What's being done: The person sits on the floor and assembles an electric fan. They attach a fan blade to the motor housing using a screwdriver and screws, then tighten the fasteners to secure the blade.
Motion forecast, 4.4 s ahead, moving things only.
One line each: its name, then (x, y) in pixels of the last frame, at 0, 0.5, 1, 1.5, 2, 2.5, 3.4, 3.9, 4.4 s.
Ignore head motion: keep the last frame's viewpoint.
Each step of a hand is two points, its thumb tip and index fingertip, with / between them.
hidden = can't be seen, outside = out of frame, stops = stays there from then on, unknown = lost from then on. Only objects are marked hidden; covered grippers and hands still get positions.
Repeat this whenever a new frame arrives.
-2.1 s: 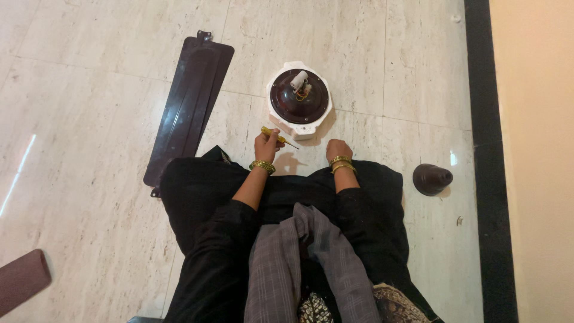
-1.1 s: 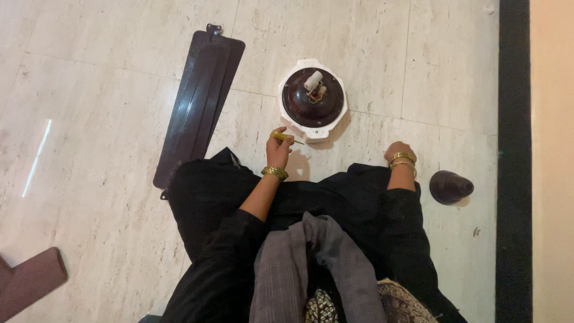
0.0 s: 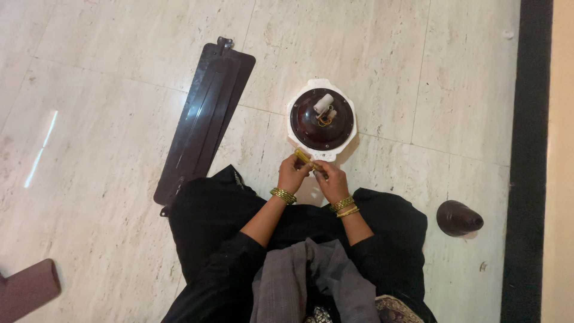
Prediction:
yellow-handled screwdriver: (310, 162) (297, 158) (305, 161) (308, 165) (302, 166) (296, 167) (304, 172) (299, 167) (302, 175)
left hand: (311, 164)/(308, 157) (299, 158)/(297, 153) (309, 163)/(303, 162) (310, 170)/(305, 170) (304, 169)/(299, 157) (292, 166)/(292, 156) (309, 175)/(309, 171) (298, 168)/(297, 161) (302, 174)/(305, 170)
right hand: (315, 172)/(315, 162) (317, 169)/(316, 165) (309, 178)/(308, 178) (310, 178)/(313, 182) (314, 181)/(309, 185) (317, 180)/(313, 181) (314, 182)/(311, 189) (322, 176)/(319, 184) (316, 182)/(313, 184)

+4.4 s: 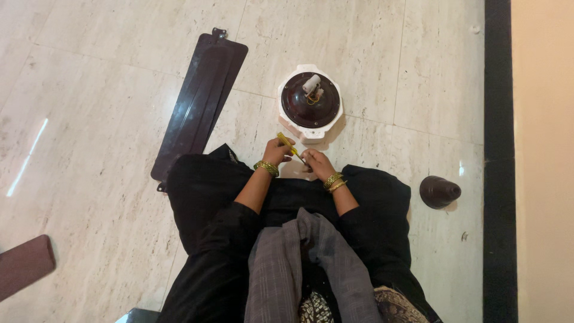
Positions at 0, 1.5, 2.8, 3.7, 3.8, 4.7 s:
yellow-handled screwdriver: (291, 148) (319, 156) stops
dark brown fan blade: (193, 109) (193, 109) (186, 108) (84, 68) (90, 86) (163, 112)
left hand: (291, 147)/(293, 143) (263, 116)/(263, 112) (189, 119)/(178, 119) (123, 97)/(118, 93) (130, 100)/(126, 94) (186, 119)/(192, 112)
right hand: (304, 154)/(302, 157) (320, 163)/(324, 156) (330, 163)/(329, 160) (329, 163)/(329, 161) (328, 163)/(330, 161) (323, 162)/(328, 158)

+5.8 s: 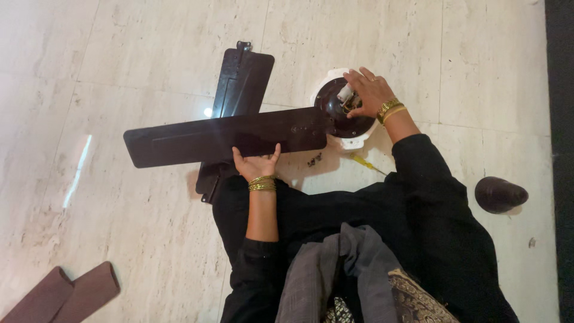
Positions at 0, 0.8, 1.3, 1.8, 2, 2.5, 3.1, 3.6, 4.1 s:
dark brown fan blade: (226, 137) (213, 134) (218, 138) (219, 136) (222, 138) (215, 143) (219, 141) (214, 145) (217, 141)
round dark fan motor housing: (345, 108) (346, 109) (353, 113) (353, 115) (352, 116) (347, 118) (344, 116) (345, 117) (343, 121)
white foam packing base: (345, 110) (345, 110) (345, 110) (345, 110) (353, 120) (348, 122) (346, 117) (347, 121) (354, 127)
left hand: (233, 147)/(251, 139) (237, 140)/(246, 145) (240, 140)/(247, 141) (241, 142)/(247, 139) (241, 144)/(246, 137) (239, 151)/(242, 148) (240, 148)/(244, 153) (239, 151)/(243, 144) (243, 150)/(247, 145)
right hand: (350, 117)/(347, 75) (339, 104)/(355, 85) (349, 102)/(373, 98) (362, 146)/(369, 138) (351, 155)/(369, 124) (346, 156)/(372, 114) (337, 150)/(367, 113) (335, 141)/(368, 111) (345, 128)/(350, 94)

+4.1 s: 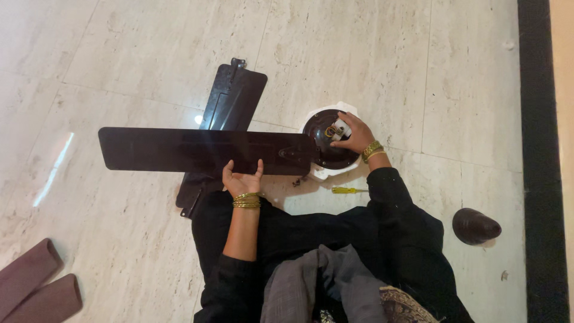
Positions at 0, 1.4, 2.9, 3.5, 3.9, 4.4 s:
dark brown fan blade: (206, 151) (206, 149) (216, 146) (224, 138) (221, 106) (211, 136)
round dark fan motor housing: (332, 139) (336, 141) (346, 144) stops
left hand: (232, 161)/(236, 157) (230, 160)/(233, 156) (230, 157)/(232, 156) (234, 153)/(239, 150) (262, 166)/(273, 152) (252, 163)/(256, 163)
right hand: (333, 146)/(339, 113) (330, 140)/(346, 121) (327, 166)/(319, 172) (325, 165)/(319, 165) (333, 166)/(327, 165) (321, 172)/(316, 177)

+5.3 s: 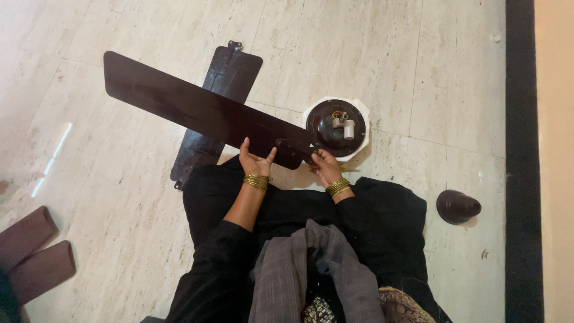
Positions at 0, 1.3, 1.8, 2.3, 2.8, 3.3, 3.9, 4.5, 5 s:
dark brown fan blade: (208, 111) (188, 131) (190, 128) (193, 128) (192, 126) (195, 127) (195, 130) (194, 127) (206, 117)
left hand: (247, 138)/(248, 140) (225, 137)/(230, 136) (231, 136)/(236, 134) (233, 136)/(234, 140) (233, 137)/(237, 136) (235, 138)/(236, 143) (233, 140)/(237, 140) (234, 139)/(236, 139) (242, 130)/(244, 127)
right hand: (314, 154)/(312, 154) (304, 170)/(305, 167) (300, 169)/(295, 154) (299, 170)/(290, 162) (300, 169)/(295, 166) (301, 167)/(296, 166) (318, 156)/(318, 154) (322, 154)/(320, 155) (326, 155)/(323, 153)

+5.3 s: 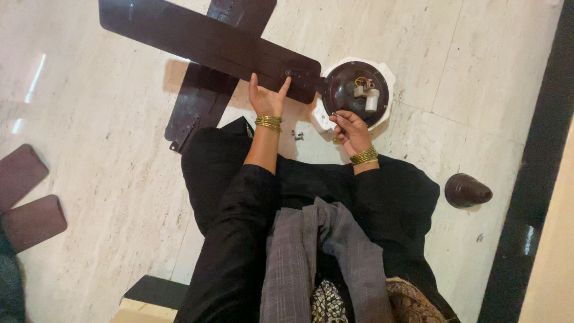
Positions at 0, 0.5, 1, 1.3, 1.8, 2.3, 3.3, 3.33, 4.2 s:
small metal screw: (333, 114) (346, 77) (341, 51) (337, 62) (334, 66) stops
left hand: (254, 75)/(251, 75) (259, 71)/(260, 66) (256, 70)/(259, 70) (258, 66)/(261, 66) (258, 69)/(261, 66) (259, 68)/(259, 67) (265, 72)/(263, 73) stops
right hand: (341, 118)/(338, 114) (350, 78)/(350, 75) (344, 55)/(342, 49) (341, 64)/(339, 59) (341, 68)/(337, 64) stops

